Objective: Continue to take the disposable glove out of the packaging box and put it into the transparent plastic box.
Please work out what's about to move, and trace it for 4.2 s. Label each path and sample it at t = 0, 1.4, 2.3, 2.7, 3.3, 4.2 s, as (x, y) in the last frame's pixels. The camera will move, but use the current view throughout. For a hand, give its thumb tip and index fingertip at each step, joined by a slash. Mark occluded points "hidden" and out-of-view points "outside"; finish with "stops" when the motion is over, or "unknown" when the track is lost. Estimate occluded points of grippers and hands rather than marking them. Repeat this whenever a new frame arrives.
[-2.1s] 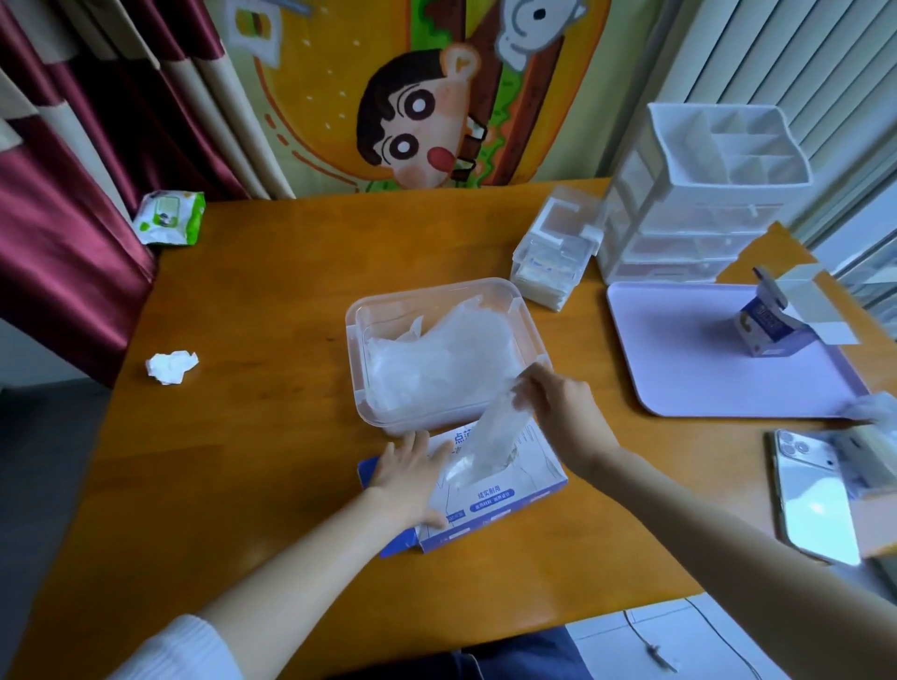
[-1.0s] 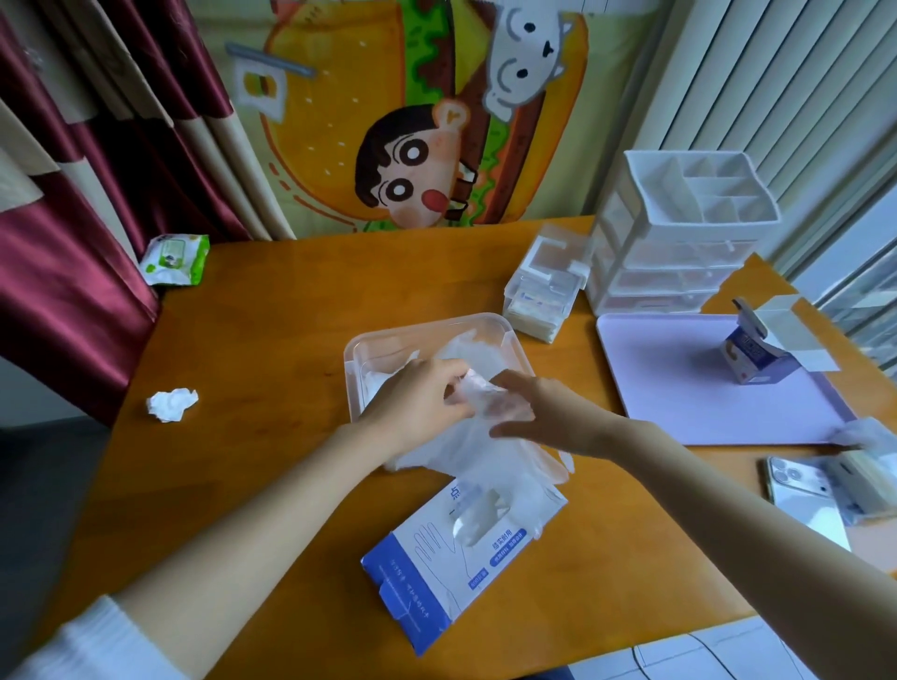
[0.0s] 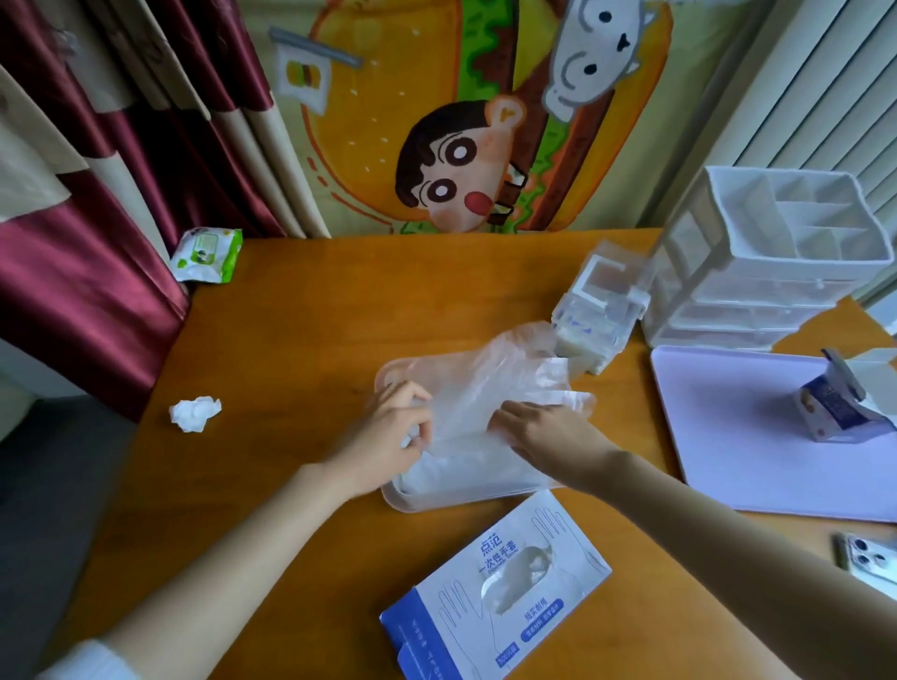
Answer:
blue and white glove packaging box: (498, 592) (498, 592) (487, 586) (481, 562) (478, 562) (486, 574)
clear disposable glove: (491, 393) (474, 432) (480, 430) hidden hidden hidden
clear disposable glove: hidden hidden hidden hidden (498, 557) (548, 515)
left hand: (423, 434)/(426, 443) (430, 476)/(455, 425) (504, 579)/(506, 532) (487, 610)/(493, 519) (487, 608)/(494, 522) (486, 612)/(484, 523)
right hand: (513, 430)/(491, 424) (498, 448)/(483, 395) (532, 537)/(517, 496) (522, 572)/(499, 552) (520, 544)/(497, 535) (599, 450)/(586, 462)

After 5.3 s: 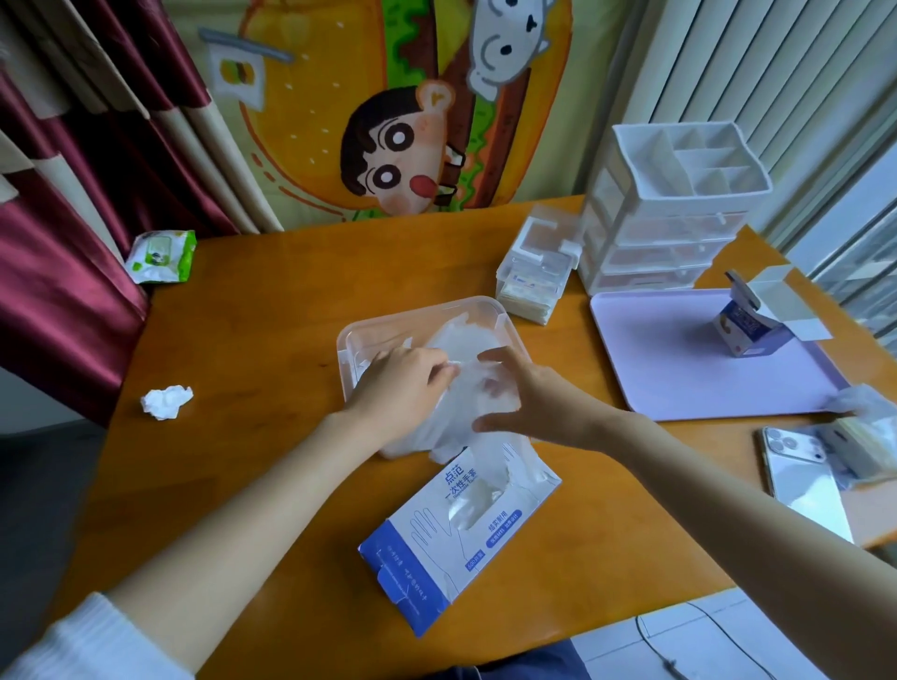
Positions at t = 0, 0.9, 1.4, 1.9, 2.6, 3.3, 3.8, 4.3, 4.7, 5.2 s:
blue and white glove packaging box: (460, 527) (460, 527) (460, 527) (460, 527) (460, 527) (460, 527) (462, 522) (455, 474) stops
clear disposable glove: (474, 414) (442, 342) (437, 334) (435, 378) (436, 395) (441, 380) (441, 380) hidden hidden hidden
clear disposable glove: hidden hidden hidden hidden hidden hidden hidden hidden (458, 475) (471, 460)
left hand: (452, 359)/(437, 391) (402, 276)/(403, 277) (384, 366)/(382, 365) (380, 393)/(390, 396) (393, 423)/(405, 385) (427, 371)/(443, 358) (468, 535)/(460, 462) (462, 517)/(450, 443) stops
right hand: (465, 423)/(476, 359) (473, 306)/(468, 290) (474, 350)/(445, 353) (474, 387)/(437, 385) (455, 398)/(433, 359) (463, 352)/(442, 347) (506, 479)/(475, 481) (482, 463)/(478, 465) (470, 451)/(464, 459) (490, 436)/(489, 437)

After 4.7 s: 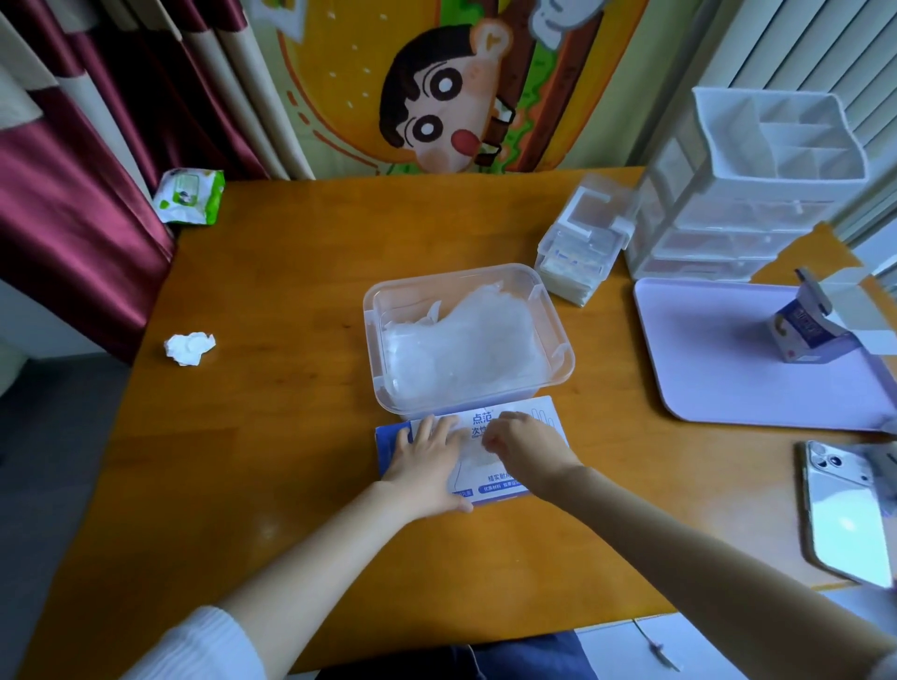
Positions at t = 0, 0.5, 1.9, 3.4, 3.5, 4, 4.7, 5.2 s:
clear disposable glove: (478, 456) (494, 443) (486, 370) (472, 289) (479, 258) (452, 289) (458, 348) (462, 359)
left hand: (478, 498)/(473, 422) (478, 498)/(470, 421) (475, 315)/(469, 332) (446, 229)/(423, 255) (442, 196)/(450, 209) (391, 314)/(426, 305) (419, 352)/(432, 333) (411, 385)/(436, 342)
right hand: (493, 432)/(485, 439) (517, 420)/(514, 421) (479, 399)/(490, 334) (480, 258)/(490, 250) (493, 213)/(502, 214) (477, 317)/(457, 315) (463, 348)/(453, 340) (481, 380)/(467, 322)

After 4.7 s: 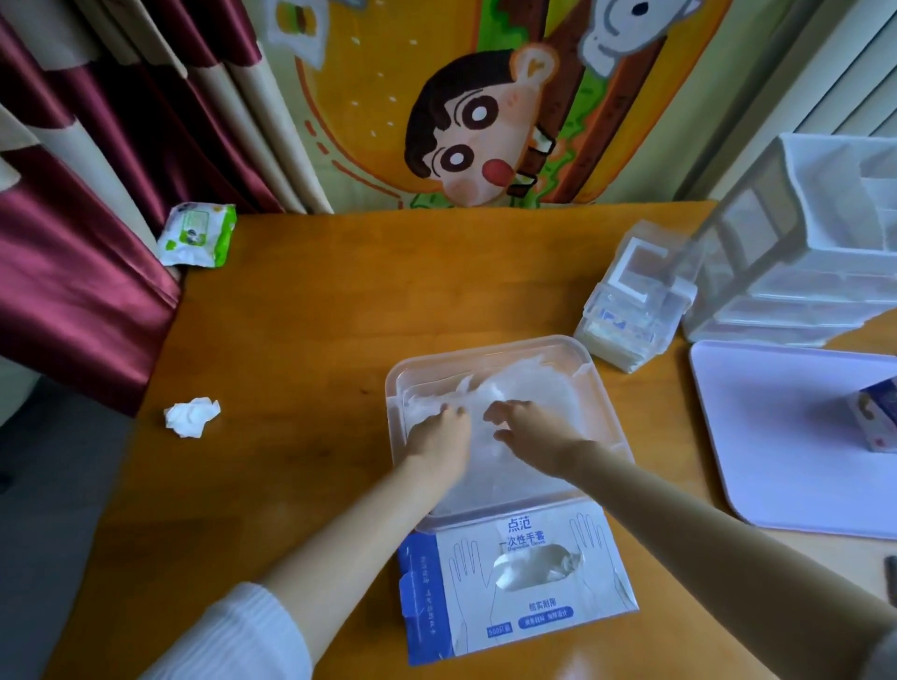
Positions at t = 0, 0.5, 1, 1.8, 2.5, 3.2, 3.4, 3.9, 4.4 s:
clear disposable glove: hidden hidden hidden hidden (534, 560) (576, 570) (604, 512) (589, 542) (564, 543)
left hand: (447, 435)/(461, 409) (436, 468)/(464, 413) (457, 425)/(479, 410) (486, 600)/(500, 532) (489, 596)/(505, 519) (486, 593)/(500, 522) (485, 597)/(500, 522) (576, 549)/(611, 449) (509, 440)/(498, 467)
right hand: (496, 429)/(485, 415) (514, 462)/(500, 391) (518, 419)/(508, 391) (541, 559)/(523, 549) (568, 524)/(554, 536) (590, 492)/(582, 503) (636, 423)/(638, 452) (577, 455)/(584, 485) (531, 548)/(552, 441)

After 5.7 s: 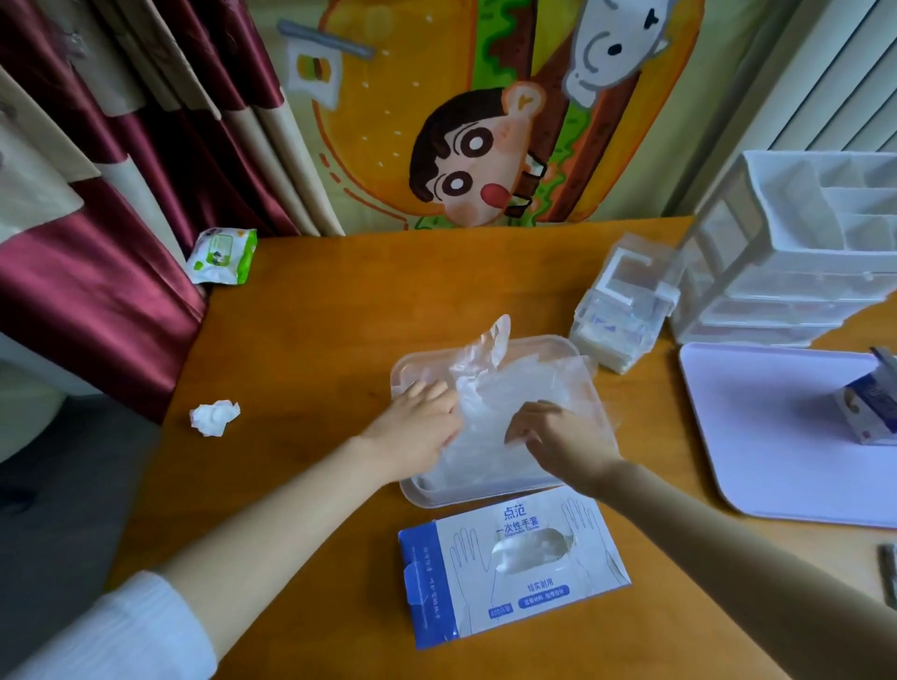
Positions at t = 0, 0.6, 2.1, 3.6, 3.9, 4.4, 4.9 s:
clear disposable glove: (493, 395) (487, 418) (499, 430) hidden hidden hidden hidden
clear disposable glove: hidden hidden hidden (571, 454) (555, 506) (538, 494) (549, 495)
left hand: (443, 427)/(454, 433) (444, 408)/(460, 414) (503, 538)/(527, 515) (497, 588)/(501, 523) (539, 501)/(529, 437) (524, 439)/(525, 446) (526, 438)/(530, 444)
right hand: (528, 427)/(502, 435) (500, 417)/(498, 394) (544, 528)/(535, 530) (639, 414)/(635, 432) (592, 443)/(593, 475) (582, 466)/(554, 453) (560, 441)/(570, 481)

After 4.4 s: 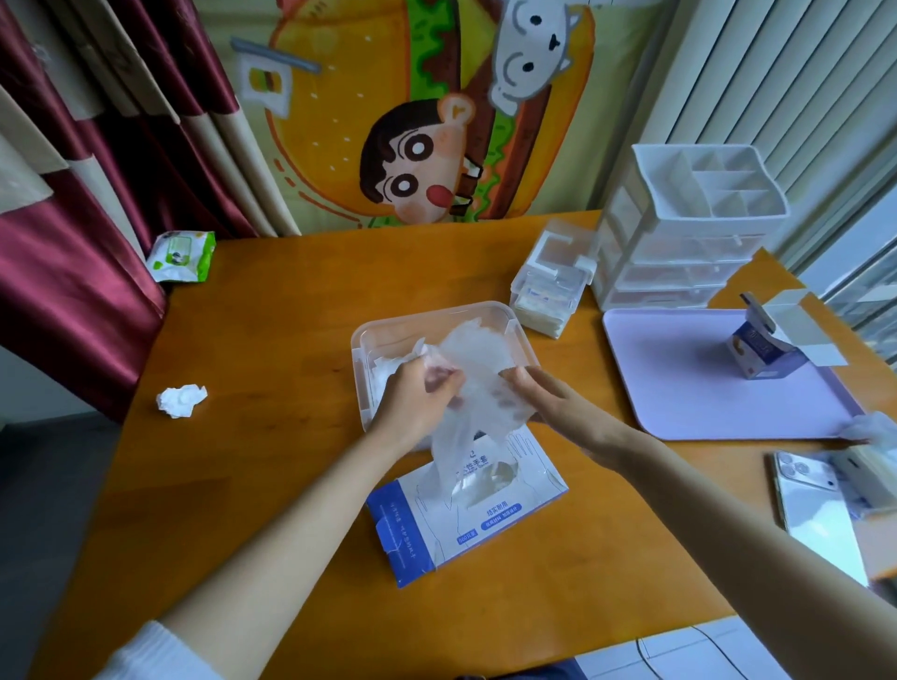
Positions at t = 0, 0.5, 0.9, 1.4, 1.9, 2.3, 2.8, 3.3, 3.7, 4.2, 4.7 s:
clear disposable glove: (476, 407) (485, 407) (473, 384) (471, 363) (444, 309) (442, 366) (445, 381) (447, 388) (448, 378) stops
left hand: (464, 368)/(465, 374) (464, 362)/(468, 369) (425, 363)/(420, 369) (435, 317)/(422, 329) (375, 336)/(385, 335) (380, 364)/(396, 373) (422, 412)/(424, 380) (396, 428)/(426, 379) (440, 372)/(444, 351) (470, 473)/(476, 457) (457, 513)/(457, 453)
right hand: (503, 367)/(489, 379) (493, 367)/(501, 393) (506, 327)/(498, 343) (463, 310)/(471, 314) (458, 355)/(452, 350) (433, 409)/(430, 400) (441, 404)/(436, 369) (470, 414)/(452, 360) (462, 350)/(455, 335) (495, 481)/(485, 476) (470, 488)/(484, 492)

